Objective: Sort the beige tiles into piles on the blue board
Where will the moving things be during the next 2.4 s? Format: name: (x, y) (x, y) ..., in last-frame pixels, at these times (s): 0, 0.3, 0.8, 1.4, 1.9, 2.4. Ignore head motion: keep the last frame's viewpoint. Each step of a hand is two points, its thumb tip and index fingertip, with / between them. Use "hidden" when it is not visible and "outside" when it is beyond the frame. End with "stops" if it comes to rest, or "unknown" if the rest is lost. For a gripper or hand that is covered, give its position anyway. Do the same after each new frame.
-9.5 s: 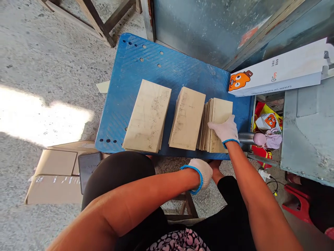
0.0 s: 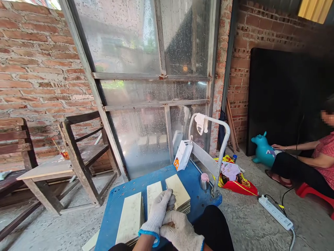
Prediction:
left hand: (174, 190)/(169, 200) (174, 190)/(168, 201) (172, 194)/(173, 194) (141, 181)/(156, 173) (149, 184)/(162, 177) (150, 182)/(168, 177)
right hand: (158, 230)/(157, 229) (158, 230)/(158, 231) (156, 242)/(156, 239) (157, 218)/(158, 219) (155, 224)/(154, 222) (156, 230)/(153, 235)

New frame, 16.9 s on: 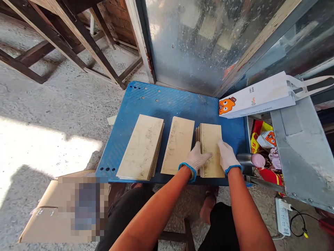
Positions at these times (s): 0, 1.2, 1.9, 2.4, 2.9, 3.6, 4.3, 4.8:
bunch of beige tiles: (212, 150) (215, 159) (216, 171) (217, 171) (220, 172) (199, 213) (199, 199) (198, 195)
left hand: (212, 155)/(205, 148) (215, 176)/(209, 159) (212, 188)/(211, 167) (213, 173)/(207, 156) (217, 171)/(214, 154) (193, 224)/(192, 211) (173, 242)/(179, 227) (176, 239)/(180, 238)

